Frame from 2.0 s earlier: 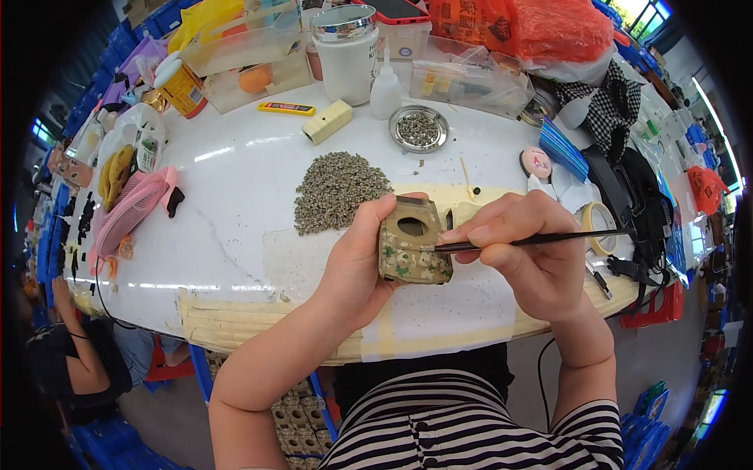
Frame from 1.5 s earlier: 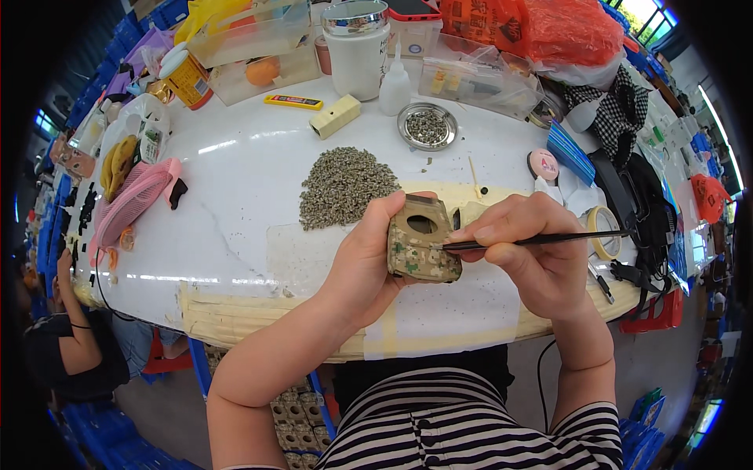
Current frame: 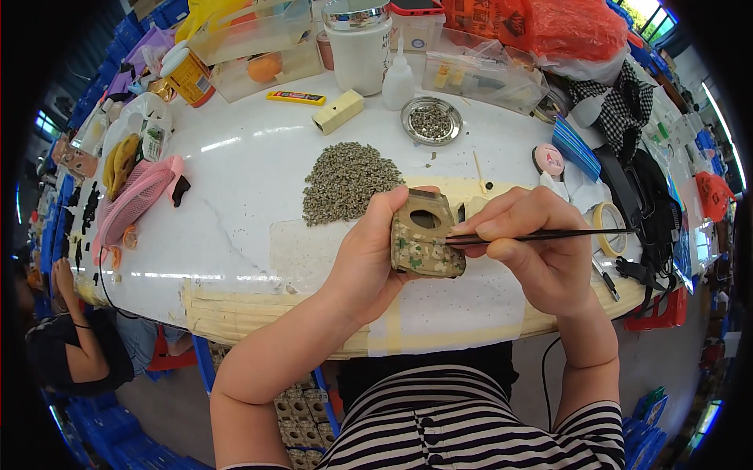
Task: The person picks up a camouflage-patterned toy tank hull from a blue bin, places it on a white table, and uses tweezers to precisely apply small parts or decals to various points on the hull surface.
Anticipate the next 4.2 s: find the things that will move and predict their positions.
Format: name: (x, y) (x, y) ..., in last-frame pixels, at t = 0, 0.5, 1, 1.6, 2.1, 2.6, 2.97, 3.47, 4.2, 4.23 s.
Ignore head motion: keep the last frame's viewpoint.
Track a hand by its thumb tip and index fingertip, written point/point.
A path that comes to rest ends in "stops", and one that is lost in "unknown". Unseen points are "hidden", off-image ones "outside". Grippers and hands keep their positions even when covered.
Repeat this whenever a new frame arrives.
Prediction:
black tweezers: (537, 236) (536, 235) hidden hidden (532, 237) (532, 236) (574, 228) (552, 245) (538, 250) (536, 250)
small wooden glue stick: hidden hidden hidden hidden hidden hidden hidden (515, 217) (473, 228) (472, 229)

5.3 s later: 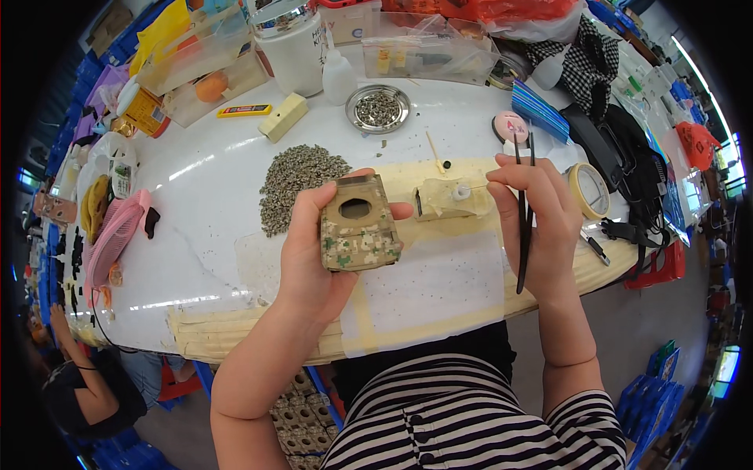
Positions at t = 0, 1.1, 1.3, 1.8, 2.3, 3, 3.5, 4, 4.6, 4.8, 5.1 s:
camouflage toy tank hull: (359, 224) (296, 182) (296, 184) (306, 198) (309, 198) (308, 199) (312, 201) (315, 203) stops
black tweezers: (525, 211) (542, 277) (544, 278) (531, 324) (518, 341) (524, 330) (529, 326) (534, 322) (546, 294) (517, 335) (517, 334)
left hand: (323, 181)/(373, 173) (279, 160)/(325, 148) (280, 162)/(324, 148) (288, 170)/(337, 156) stops
right hand: (490, 182)/(500, 174) (510, 276)/(514, 258) (509, 280)/(513, 264) (497, 323)/(501, 304) (483, 339)/(493, 320) (490, 321)/(508, 306) unknown

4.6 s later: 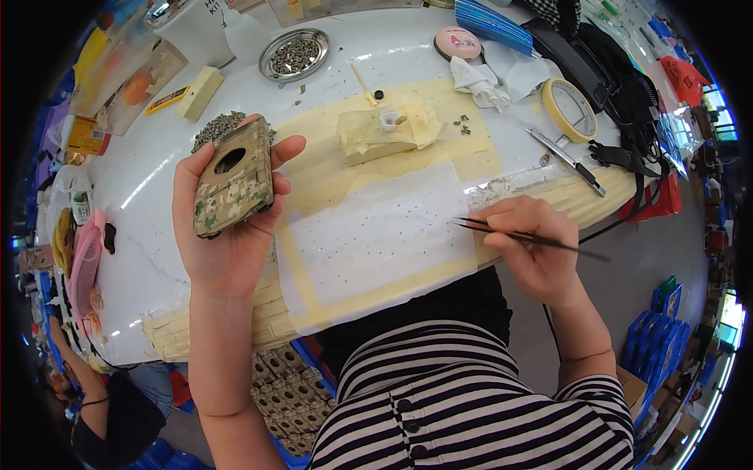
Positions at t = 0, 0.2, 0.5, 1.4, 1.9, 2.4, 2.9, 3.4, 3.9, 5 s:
camouflage toy tank hull: (234, 177) (234, 177) (233, 177) (232, 177) (236, 176) (264, 170) (275, 176) stops
black tweezers: (529, 237) (498, 292) (498, 289) (509, 281) (515, 276) (480, 160) (343, 83) (355, 87) (349, 94) (346, 94)
left hand: (206, 147)/(259, 114) (205, 147)/(259, 115) (204, 148)/(259, 115) (202, 149)/(256, 117) (202, 148)/(259, 117) (216, 143)/(266, 119) (218, 143)/(275, 120) stops
right hand: (479, 245)/(490, 230) (458, 273)/(480, 259) (457, 272)/(478, 258) unknown

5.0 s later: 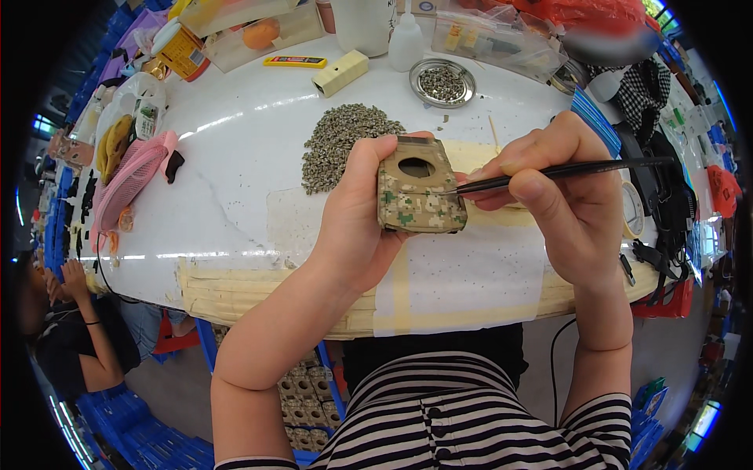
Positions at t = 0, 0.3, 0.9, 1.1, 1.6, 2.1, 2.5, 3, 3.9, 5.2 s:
black tweezers: (557, 173) (556, 173) (557, 175) (557, 178) (556, 184) (556, 183) (544, 220) (539, 231) (542, 246) (538, 238)
right hand: (512, 182)/(515, 168) (515, 180)/(514, 169) (517, 183)/(514, 168) (512, 187)/(512, 171) (514, 194)/(516, 170) (508, 190)/(512, 171) (491, 225)/(508, 192) (490, 232)/(509, 200) (479, 255)/(498, 211) (486, 252)/(500, 209)

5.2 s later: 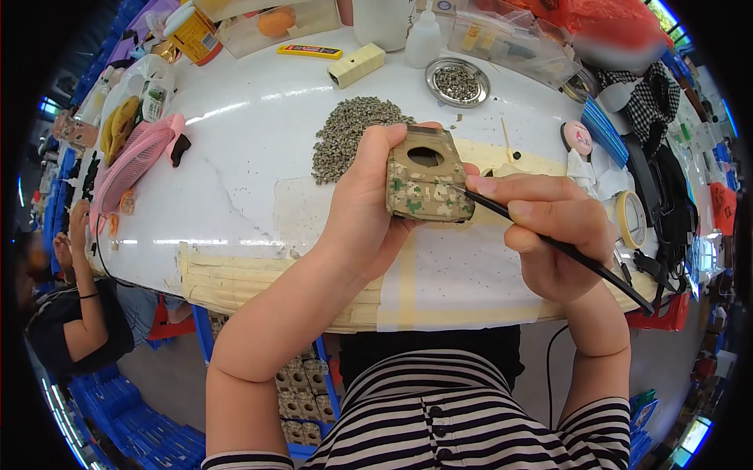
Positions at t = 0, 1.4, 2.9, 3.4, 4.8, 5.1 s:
black tweezers: (551, 240) (555, 241) (564, 213) stops
right hand: (499, 251)/(515, 209) (499, 252)/(518, 212) (526, 219)/(530, 189) (522, 223)/(529, 193) (525, 225)/(531, 194) (516, 223)/(526, 194)

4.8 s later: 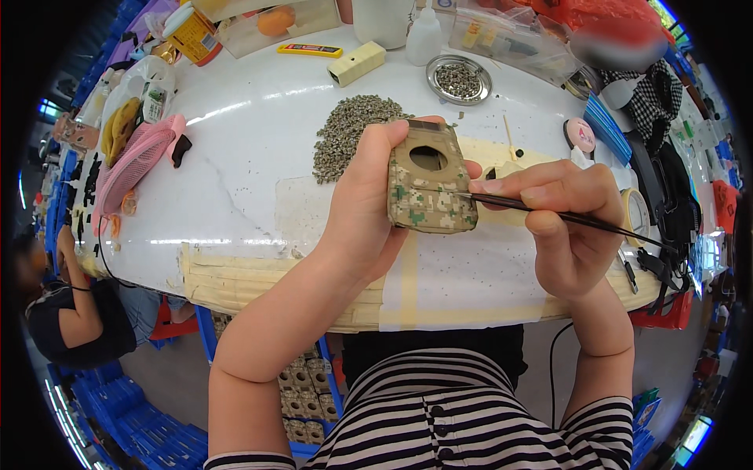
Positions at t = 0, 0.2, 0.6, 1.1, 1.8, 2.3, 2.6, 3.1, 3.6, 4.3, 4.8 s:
camouflage toy tank hull: (431, 176) (430, 176) (428, 177) (430, 173) (432, 173) (432, 173) (427, 168) (428, 168) (443, 155) (431, 169) (437, 179)
black tweezers: (566, 216) (566, 214) (564, 209) (566, 210) (565, 207) (565, 205) (577, 189) (576, 207) (579, 212) (552, 238) (546, 250)
left hand: (398, 117)/(443, 125) (397, 117)/(443, 124) (395, 117)/(439, 126) (397, 113)/(444, 124) (396, 116)/(444, 123) (397, 115)/(446, 124) (396, 114)/(446, 124) (396, 117)/(446, 126) (391, 101)/(430, 98) (432, 177)/(429, 104) (437, 189)/(434, 116)
right hand: (528, 223)/(534, 191) (518, 221)/(528, 191) (518, 219)/(527, 188) (527, 222)/(533, 185) (529, 212)/(532, 184) (536, 208)/(532, 179) (573, 194)/(552, 156) (537, 210)/(541, 178) (595, 279)/(545, 165) (500, 238)/(519, 214) (500, 229)/(516, 224)

